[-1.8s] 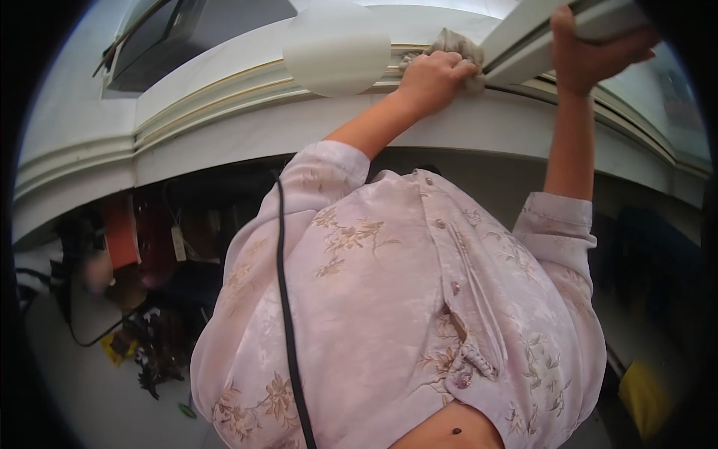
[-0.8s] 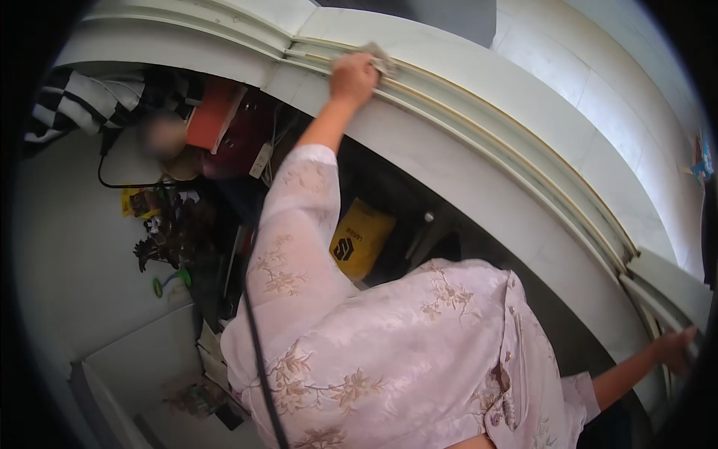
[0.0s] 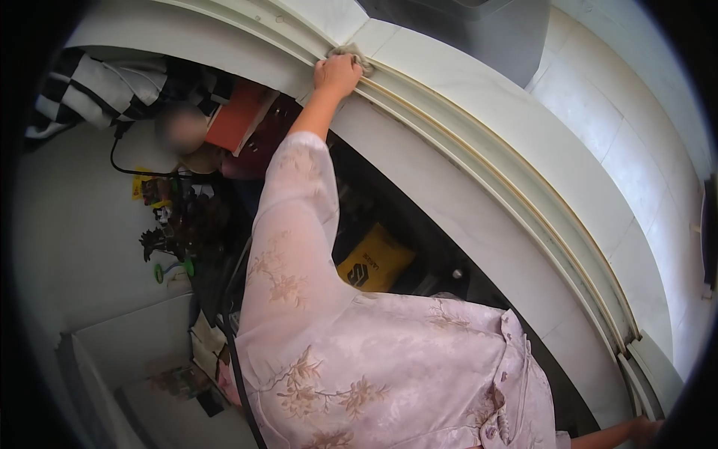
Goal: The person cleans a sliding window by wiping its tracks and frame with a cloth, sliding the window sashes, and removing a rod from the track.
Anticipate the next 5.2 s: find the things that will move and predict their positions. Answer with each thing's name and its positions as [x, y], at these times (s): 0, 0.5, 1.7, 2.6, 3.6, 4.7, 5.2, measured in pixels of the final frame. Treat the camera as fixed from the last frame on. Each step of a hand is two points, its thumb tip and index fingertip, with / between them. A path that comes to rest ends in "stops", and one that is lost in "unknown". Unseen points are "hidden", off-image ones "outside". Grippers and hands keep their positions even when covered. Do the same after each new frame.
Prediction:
beige cleaning cloth: [352, 58] [492, 142] [529, 185] [333, 53] [386, 82] [391, 101] [363, 79]
left hand: [362, 66]/[358, 62] [482, 137]/[482, 132] [499, 171]/[483, 134] [354, 61]/[338, 59] [378, 91]/[368, 90] [395, 93]/[390, 89] [340, 64]/[345, 56]

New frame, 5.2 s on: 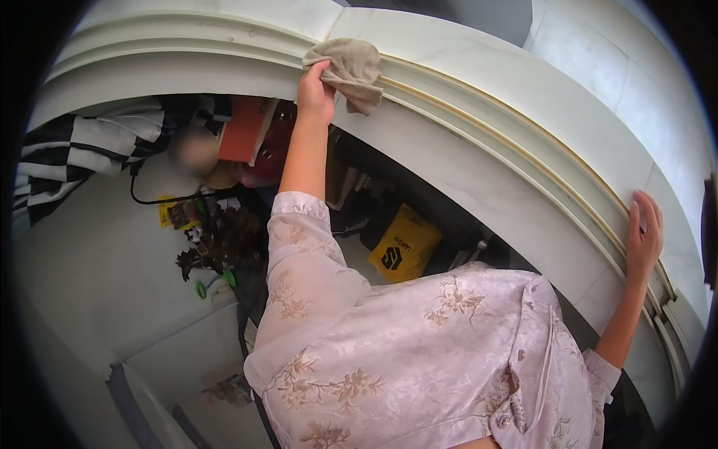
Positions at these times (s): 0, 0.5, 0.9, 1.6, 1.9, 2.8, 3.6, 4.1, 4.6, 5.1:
beige cleaning cloth: [349, 70] [272, 87] [322, 73] [365, 91] [393, 100] [332, 67] [341, 62] [336, 65] [426, 98] [386, 72]
left hand: [321, 61]/[326, 51] [247, 72]/[248, 66] [315, 66]/[317, 59] [341, 55]/[361, 57] [361, 78]/[376, 78] [339, 56]/[320, 61] [340, 67]/[342, 62] [335, 52]/[325, 60] [410, 89]/[396, 92] [375, 68]/[361, 74]
right hand: [636, 206]/[638, 194] [636, 205]/[637, 194] [637, 206]/[638, 195] [635, 199]/[639, 184] [516, 137]/[517, 116] [517, 135]/[523, 106] stops

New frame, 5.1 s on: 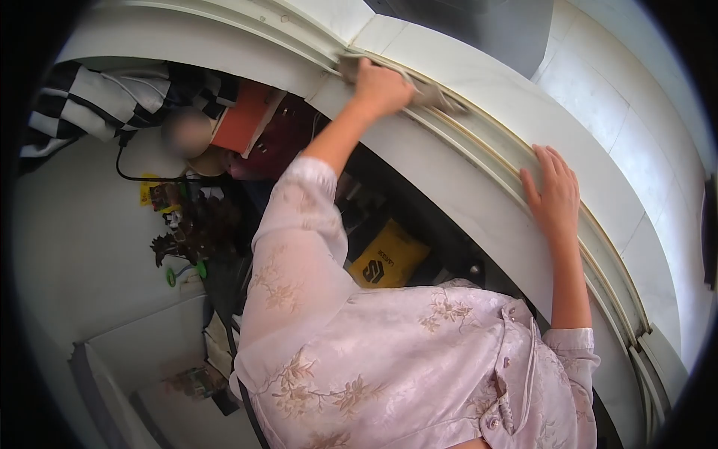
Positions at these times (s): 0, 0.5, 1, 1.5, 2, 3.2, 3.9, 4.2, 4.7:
beige cleaning cloth: [411, 88] [443, 110] [437, 107] [437, 107] [437, 107] [384, 78] [389, 80] [387, 80] [437, 105]
left hand: [400, 81]/[383, 85] [402, 86]/[399, 89] [339, 60]/[333, 59] [337, 59]/[337, 59] [335, 59]/[341, 62] [340, 58]/[338, 55] [348, 74]/[350, 63] [363, 70]/[361, 65] [373, 84]/[383, 75]

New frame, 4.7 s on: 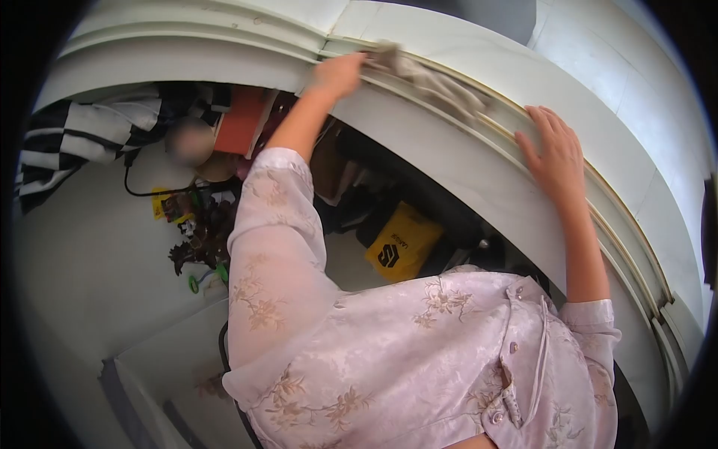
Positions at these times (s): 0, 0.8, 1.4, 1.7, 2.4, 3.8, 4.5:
beige cleaning cloth: [421, 79] [518, 133] [585, 188] [576, 140] [674, 292] [673, 306] [675, 318]
left hand: [355, 68]/[364, 58] [494, 115]/[472, 86] [572, 184]/[558, 172] [562, 137]/[564, 117] [655, 293]/[662, 302] [648, 303]/[663, 302] [668, 332]/[685, 311]
right hand: [525, 133]/[533, 111] [625, 251]/[635, 234] [642, 330]/[657, 344] [641, 335]/[657, 349] stops

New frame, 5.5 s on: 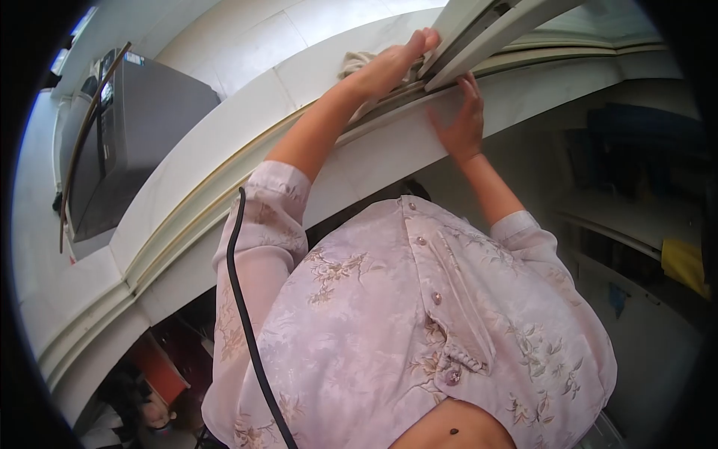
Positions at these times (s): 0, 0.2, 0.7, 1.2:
long thin brass rod: [237, 190] [237, 190] [222, 158] [236, 143]
left hand: [421, 39]/[429, 40] [403, 73]/[398, 60] [400, 85]/[409, 69] [391, 86]/[406, 74]
right hand: [431, 108]/[463, 78] [437, 99]/[474, 74] [432, 92]/[473, 67] [432, 93]/[473, 68]

